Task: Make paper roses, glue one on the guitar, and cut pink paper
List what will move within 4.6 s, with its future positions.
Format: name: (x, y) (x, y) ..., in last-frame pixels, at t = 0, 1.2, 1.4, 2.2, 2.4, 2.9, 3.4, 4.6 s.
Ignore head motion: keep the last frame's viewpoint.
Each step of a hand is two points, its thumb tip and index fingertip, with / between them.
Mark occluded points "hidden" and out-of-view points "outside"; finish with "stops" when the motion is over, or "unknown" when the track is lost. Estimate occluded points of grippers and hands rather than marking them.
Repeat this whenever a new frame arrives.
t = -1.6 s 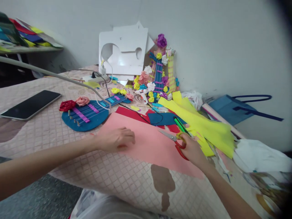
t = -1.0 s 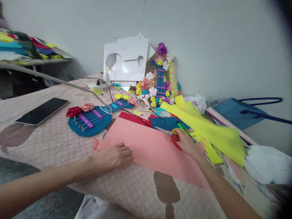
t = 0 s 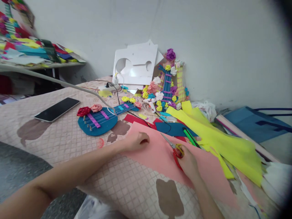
red and yellow handled scissors: (175, 148) (180, 151) (179, 152) (178, 164) (184, 180) (186, 199) (186, 194) (170, 179)
left hand: (146, 144)/(148, 145) (145, 139)/(147, 141) (145, 138)/(146, 141) (146, 144)/(150, 146) (149, 151)/(153, 152) (157, 172)/(157, 170) (156, 166)/(157, 168) (144, 157)/(155, 159)
right hand: (176, 152)/(177, 151) (180, 154)/(181, 151) (179, 156)/(181, 151) (177, 169)/(180, 160) (184, 188)/(187, 179) (192, 209)/(189, 198) (190, 201)/(190, 194) (173, 187)/(174, 181)

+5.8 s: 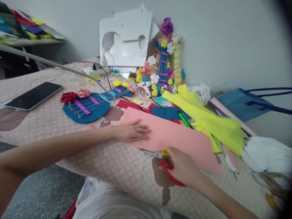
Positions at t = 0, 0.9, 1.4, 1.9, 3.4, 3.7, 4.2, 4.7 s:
red and yellow handled scissors: (162, 157) (159, 156) (157, 155) (154, 153) (146, 151) (146, 152) (145, 151) (144, 150)
left hand: (140, 141)/(150, 141) (136, 135)/(146, 135) stops
right hand: (162, 168)/(166, 158) (161, 165)/(165, 157) (158, 166)/(162, 157) (157, 160)/(160, 155) (150, 158)/(153, 153) (148, 159)/(153, 154) (147, 157)/(151, 152) (147, 156)/(150, 152)

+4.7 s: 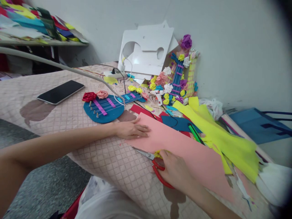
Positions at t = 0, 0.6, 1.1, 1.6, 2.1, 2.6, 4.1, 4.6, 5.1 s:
red and yellow handled scissors: (154, 158) (150, 156) (147, 154) (146, 153) (146, 161) (194, 138) (208, 122) (219, 110) (219, 109)
large pink paper sheet: (178, 150) (177, 149) (177, 148) (176, 148) (176, 149) (178, 148) (185, 128) (204, 123) (205, 121)
long pink paper strip: hidden hidden hidden hidden hidden hidden (189, 145) (186, 152) (181, 150)
left hand: (140, 138)/(151, 139) (140, 137)/(151, 138) (140, 138)/(151, 138) (140, 138)/(151, 139) (140, 137)/(151, 138) (149, 137)/(153, 134) (157, 132)/(158, 131) (148, 136)/(147, 134) (143, 130)/(140, 128)
right hand: (156, 165)/(160, 161) (153, 163)/(157, 160) (149, 161)/(155, 157) (148, 162)/(154, 157) (149, 169)/(153, 163) (193, 140)/(193, 137) (208, 125)/(209, 121) (219, 114)/(222, 110) (216, 111)/(220, 110)

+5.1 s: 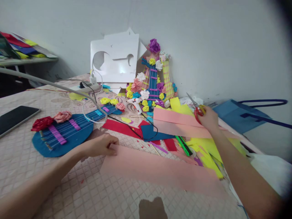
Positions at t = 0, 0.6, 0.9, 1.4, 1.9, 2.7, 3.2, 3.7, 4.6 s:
red and yellow handled scissors: (198, 109) (173, 147) (173, 144) (176, 144) (172, 151) (174, 157) stops
large pink paper sheet: (187, 123) (196, 132) stops
long pink paper strip: (161, 170) (141, 160) (143, 164) (148, 176) (136, 197) (138, 196) (137, 191) (141, 197) (152, 202)
left hand: (114, 153)/(111, 151) (109, 135)/(112, 130) (143, 180)/(150, 177) (148, 186)/(147, 190) (116, 192)/(120, 197) (107, 151)/(108, 146) (100, 145)/(100, 144) (100, 149)/(102, 144) outside/(144, 210)
right hand: (195, 112)/(199, 109) (174, 148)/(176, 142) (173, 143)/(175, 139) (176, 145)/(178, 141) (175, 148)/(176, 146) (147, 183)/(149, 178) (149, 184)/(147, 179) (172, 208)/(165, 214) outside/(185, 217)

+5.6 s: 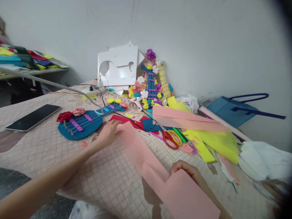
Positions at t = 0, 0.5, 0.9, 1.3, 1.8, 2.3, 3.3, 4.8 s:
long pink paper strip: (154, 171) (157, 170) (146, 146) (151, 151) (149, 148) (146, 151) (141, 147) (144, 148)
left hand: (124, 131)/(124, 126) (125, 123)/(123, 122) (132, 109)/(132, 103) (141, 167)/(152, 149) (140, 160)/(141, 164) (137, 158)/(139, 139) (140, 141)/(142, 143) (134, 169)/(140, 153)
right hand: (176, 180)/(175, 178) (183, 183)/(181, 183) (154, 152)/(155, 148) (158, 151)/(160, 150) unknown

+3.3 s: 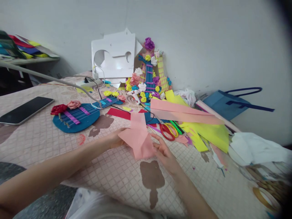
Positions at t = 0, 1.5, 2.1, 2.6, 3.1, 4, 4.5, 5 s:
long pink paper strip: (139, 139) (142, 139) (141, 141) (141, 141) (140, 137) (141, 136) (135, 135) (135, 134)
left hand: (138, 133)/(140, 135) (133, 159)/(138, 144) (130, 132)/(132, 130) (136, 121)/(137, 118) (134, 116)/(135, 115) (136, 115)/(133, 115) (122, 123)/(118, 122) (123, 120)/(119, 122)
right hand: (153, 148)/(151, 135) (150, 149)/(150, 141) (148, 151)/(148, 140) (148, 149)/(147, 138) (148, 148)/(149, 137) (155, 145)/(155, 135) (158, 135)/(157, 130) (158, 137)/(159, 132)

